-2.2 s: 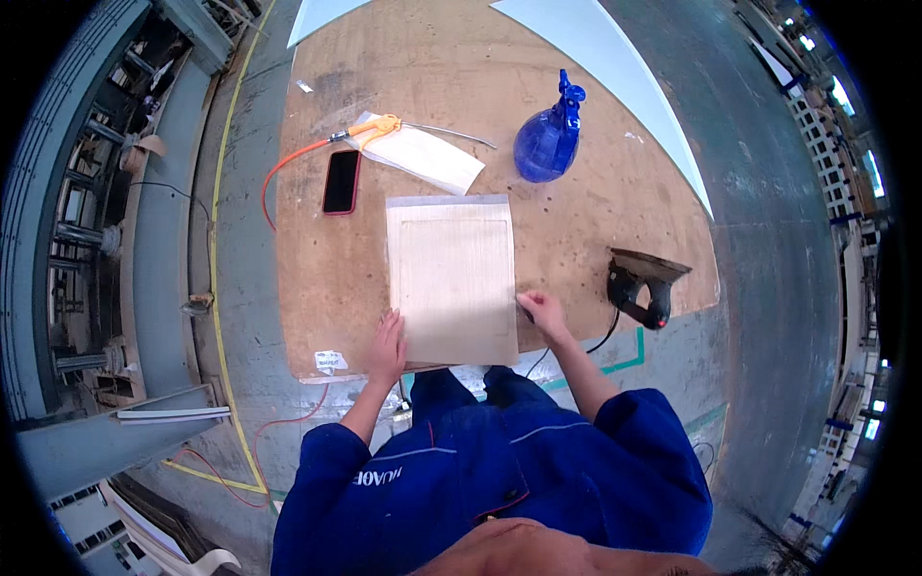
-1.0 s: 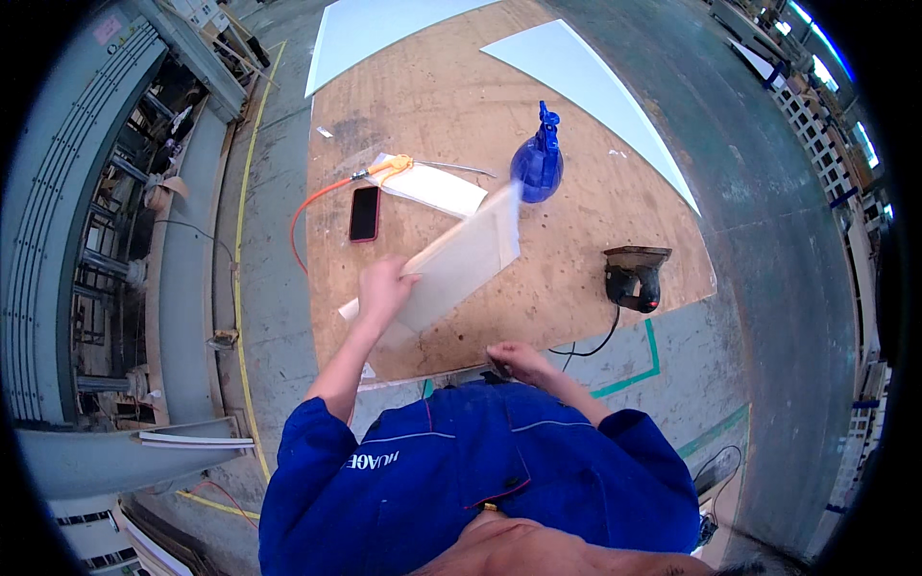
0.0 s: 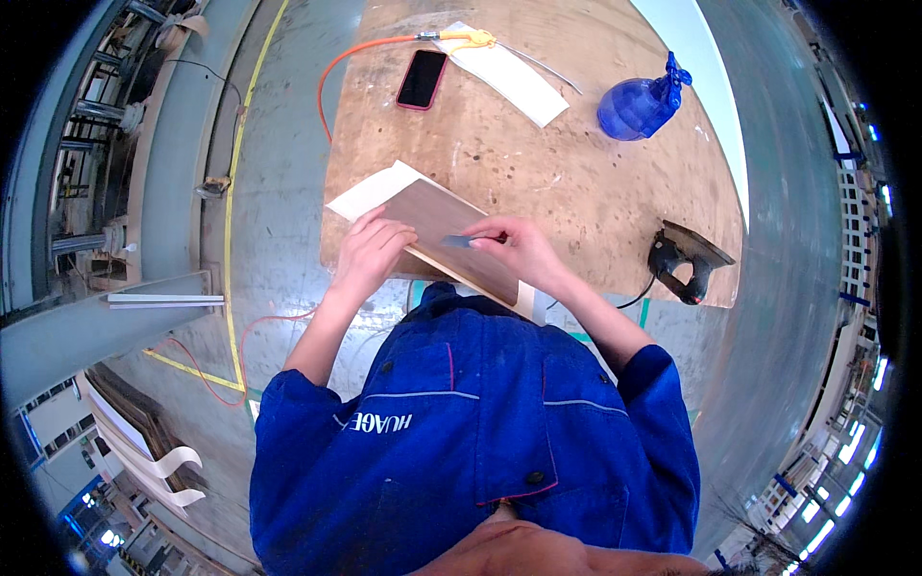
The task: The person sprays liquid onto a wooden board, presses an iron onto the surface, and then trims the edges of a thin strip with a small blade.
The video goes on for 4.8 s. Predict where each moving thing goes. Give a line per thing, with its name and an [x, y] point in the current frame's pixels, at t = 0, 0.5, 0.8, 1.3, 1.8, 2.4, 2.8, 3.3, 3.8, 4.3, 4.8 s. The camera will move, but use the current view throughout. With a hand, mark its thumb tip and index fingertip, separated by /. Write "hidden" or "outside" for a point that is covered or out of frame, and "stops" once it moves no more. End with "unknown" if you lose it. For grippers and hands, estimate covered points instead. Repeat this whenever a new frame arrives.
veneered wooden board: [444, 238] [449, 239] [453, 237] [467, 228] [485, 214] [488, 214] [479, 218] [483, 218] [482, 223] [468, 225] [462, 222]
small metal blade: [464, 240] [449, 236] [457, 235] [509, 255] [618, 276] [591, 199] [583, 208] [587, 206] [585, 205] [512, 213] [493, 209]
left hand: [402, 246]/[410, 237] [401, 240]/[410, 233] [411, 230]/[417, 221] [421, 207]/[426, 196] [435, 189]/[432, 176] [457, 198]/[451, 186] [461, 190]/[450, 188] [463, 190]/[453, 189] [464, 195]/[454, 196] [400, 231]/[396, 194] [403, 221]/[404, 203]
right hand: [476, 245]/[468, 234] [460, 242]/[451, 238] [470, 236]/[461, 230] [528, 245]/[520, 242] [629, 272]/[624, 267] [596, 212]/[599, 207] [588, 211]/[584, 209] [587, 213]/[589, 210] [586, 212]/[583, 210] [514, 222]/[514, 220] [494, 219]/[495, 217]

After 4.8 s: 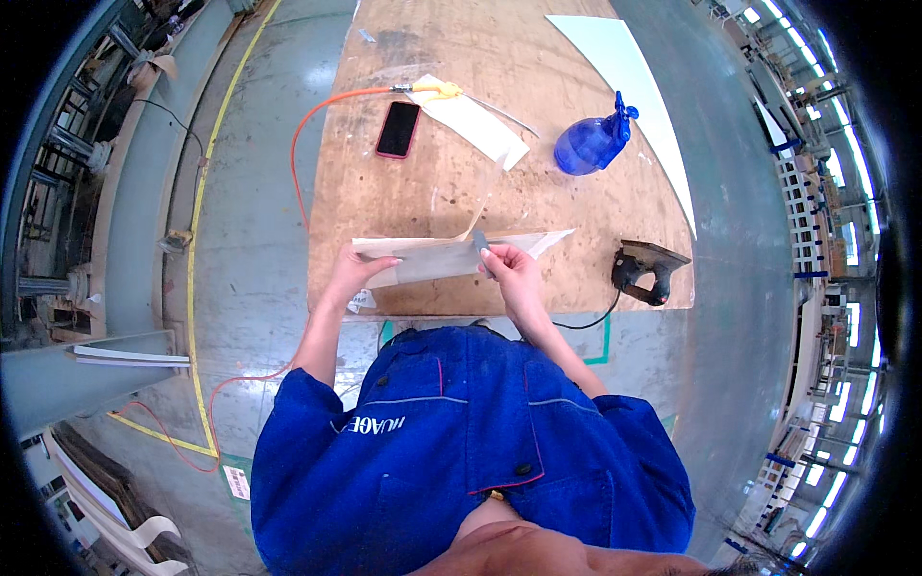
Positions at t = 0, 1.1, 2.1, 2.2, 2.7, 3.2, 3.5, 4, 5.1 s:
veneered wooden board: [449, 259] [458, 256] [461, 260] [457, 261] [452, 255] [442, 243] [442, 250] [490, 207] [421, 228]
small metal blade: [480, 243] [449, 261] [363, 266] [356, 252] [467, 269] [495, 289] [496, 272] [540, 194] [453, 217]
thin pale veneer strip: [468, 230] [465, 240] [434, 222] [371, 185] [463, 264] stops
left hand: [394, 261]/[394, 244] [403, 265]/[402, 253] [392, 265]/[396, 254] [387, 275]/[390, 263] [398, 263]/[397, 247] [400, 238]/[391, 231] [402, 245]/[394, 240] [433, 261]/[437, 255] [367, 281]/[371, 266]
right hand: [482, 252]/[482, 251] [446, 259]/[445, 260] [368, 271]/[363, 270] [363, 268]/[358, 267] [466, 275]/[461, 279] [494, 290]/[488, 291] [497, 275]/[485, 272] [541, 198]/[547, 205] [452, 221]/[452, 224]

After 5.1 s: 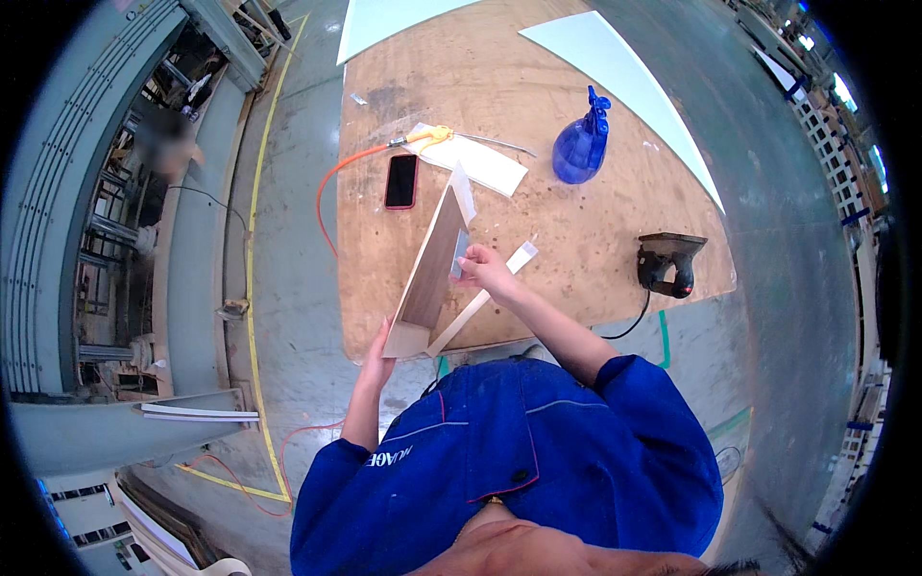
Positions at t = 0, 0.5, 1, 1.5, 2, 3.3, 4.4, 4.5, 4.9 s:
veneered wooden board: [435, 269] [441, 259] [439, 258] [437, 257] [444, 254] [438, 257] [448, 246] [448, 246] [446, 254]
small metal blade: [460, 253] [443, 250] [433, 285] [430, 268] [439, 261] [435, 285] [454, 266] [454, 266] [456, 258]
left hand: [391, 325]/[397, 312] [425, 297]/[410, 291] [415, 286]/[400, 294] [424, 286]/[402, 282] [429, 281]/[419, 280] [419, 297]/[410, 294] [438, 289]/[423, 294] [438, 290]/[423, 295] [436, 309]/[422, 314]
right hand: [459, 258]/[460, 261] [452, 259]/[449, 264] [441, 267]/[438, 258] [440, 253]/[443, 238] [448, 246]/[445, 241] [450, 279]/[455, 273] [442, 256]/[451, 284] stops

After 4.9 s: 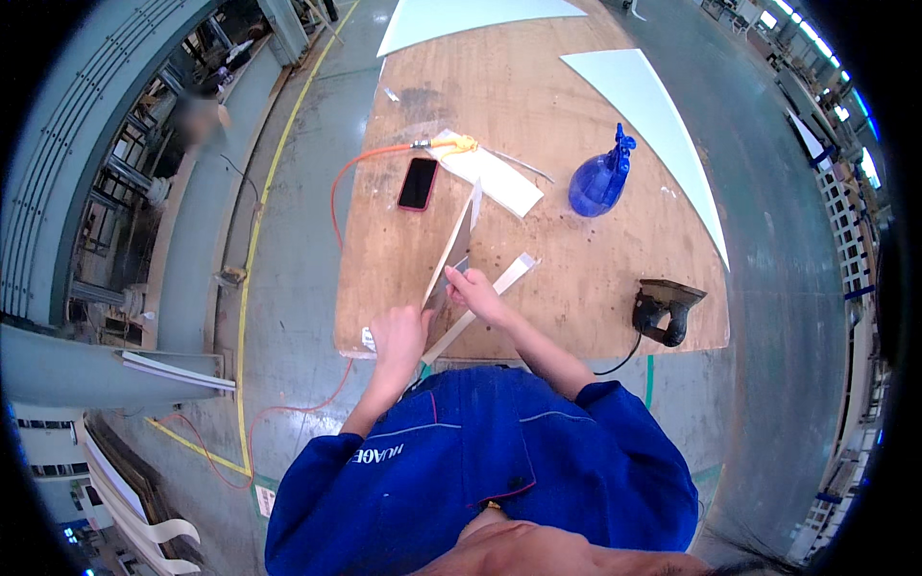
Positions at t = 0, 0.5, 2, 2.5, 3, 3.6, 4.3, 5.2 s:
veneered wooden board: [449, 264] [450, 266] [436, 274] [435, 282] [439, 279] [443, 282] [434, 276] [435, 244]
small metal blade: [458, 269] [462, 251] [450, 255] [458, 248] [438, 270] [432, 296] [395, 356] [535, 274]
thin pale veneer strip: hidden hidden hidden [455, 241] [447, 252] [447, 263] [427, 253] [556, 314]
left hand: [429, 316]/[415, 318] [434, 319]/[420, 320] [401, 272]/[400, 268] [404, 274]/[404, 271] [447, 231]/[424, 233] [472, 244]/[458, 235] [454, 238]/[440, 230] [406, 245]/[404, 230]
right hand: [447, 268]/[453, 298] [461, 243]/[459, 270] [452, 263]/[454, 272] [463, 254]/[465, 265] [446, 275]/[451, 285] [438, 302]/[444, 310] [407, 362]/[412, 364] [534, 278]/[525, 284]

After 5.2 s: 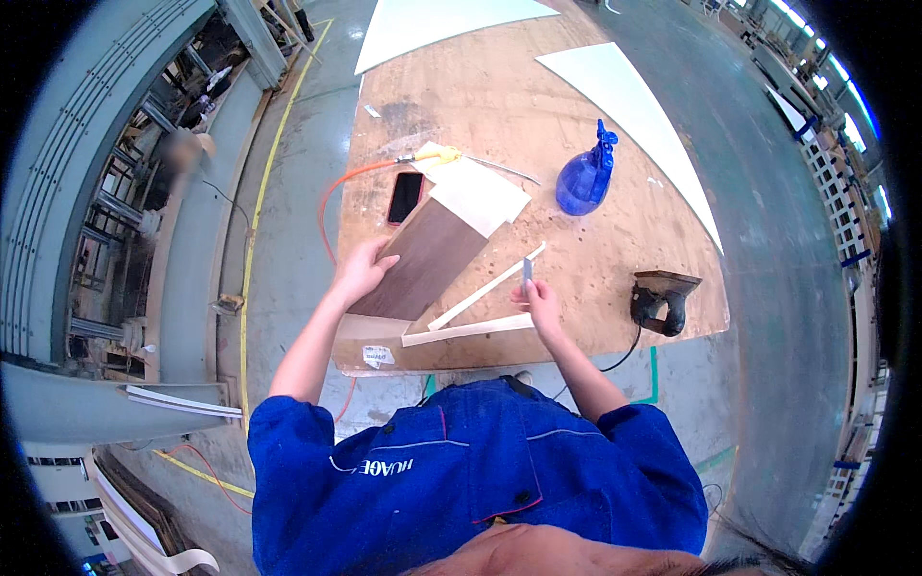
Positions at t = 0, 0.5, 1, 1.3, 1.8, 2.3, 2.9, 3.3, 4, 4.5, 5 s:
veneered wooden board: [425, 256] [423, 230] [443, 273] [450, 281] [461, 278] [457, 258] [455, 257] [466, 297] [473, 284] [464, 246] [473, 325]
small metal blade: [527, 276] [536, 279] [540, 293] stops
thin pale veneer strip: [471, 330] [471, 330] [471, 330] [471, 330] [471, 330] [471, 330] [471, 330] [471, 330] [471, 330] [523, 310] [545, 301]
left hand: [396, 259]/[393, 245] [369, 261]/[369, 246] [384, 295]/[385, 276] [400, 280]/[399, 255] [418, 278]/[421, 264] [420, 247]/[421, 232] [415, 234]/[417, 218] [422, 301]/[431, 282] [407, 276]/[424, 287] [408, 271]/[409, 258] [428, 344]/[440, 329]
right hand: [527, 281]/[518, 287] [535, 277]/[536, 280] [505, 245]/[499, 226] [502, 254]/[496, 240] [505, 257]/[499, 247] [506, 224]/[503, 210] [498, 212]/[498, 205] [521, 270]/[515, 262] [514, 252]/[505, 274] [514, 259]/[510, 247] [522, 330]/[507, 317]

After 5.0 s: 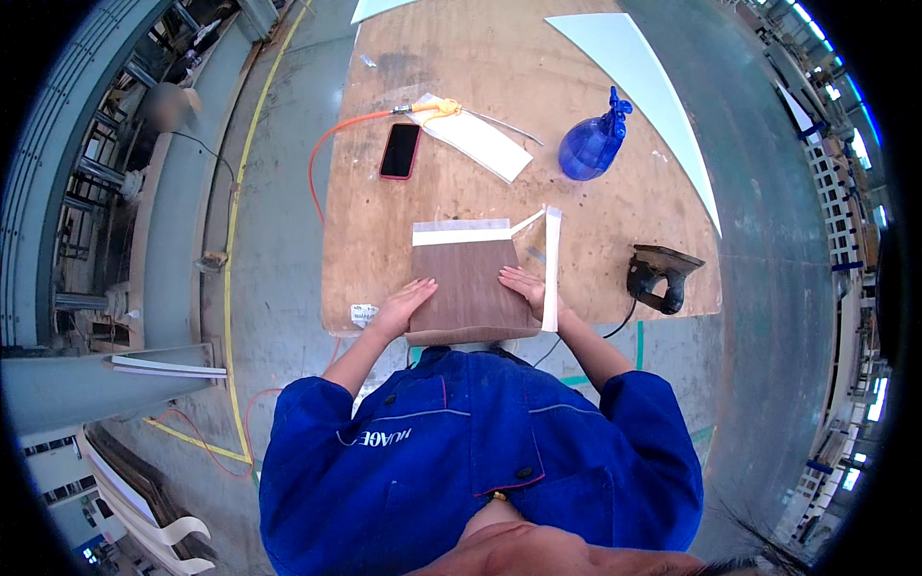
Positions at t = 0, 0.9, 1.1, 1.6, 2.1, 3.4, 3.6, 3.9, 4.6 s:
veneered wooden board: [468, 285] [469, 269] [469, 224] [451, 203] [365, 232] [442, 281] [443, 280] [443, 281] [435, 271]
small metal blade: [534, 255] [534, 255] [534, 255] [534, 255] [534, 255] [525, 238] [522, 246] [525, 250] [506, 237]
thin pale veneer strip: [552, 269] [559, 248] [548, 210] [548, 191] [520, 228] [533, 216] stops
left hand: [421, 303]/[434, 289] [419, 286]/[430, 268] [423, 249]/[428, 223] [405, 211]/[405, 204] [393, 228]/[373, 226] [467, 287]/[465, 274] [469, 287]/[465, 273] [468, 285]/[468, 278] [459, 277]/[457, 273]
right hand: [519, 293]/[503, 278] [519, 279]/[507, 260] [517, 246]/[512, 228] [507, 220]/[506, 214] [541, 260]/[550, 253] [542, 250]/[544, 249] [541, 264]/[540, 261] [539, 266]/[539, 264] [514, 250]/[515, 247]

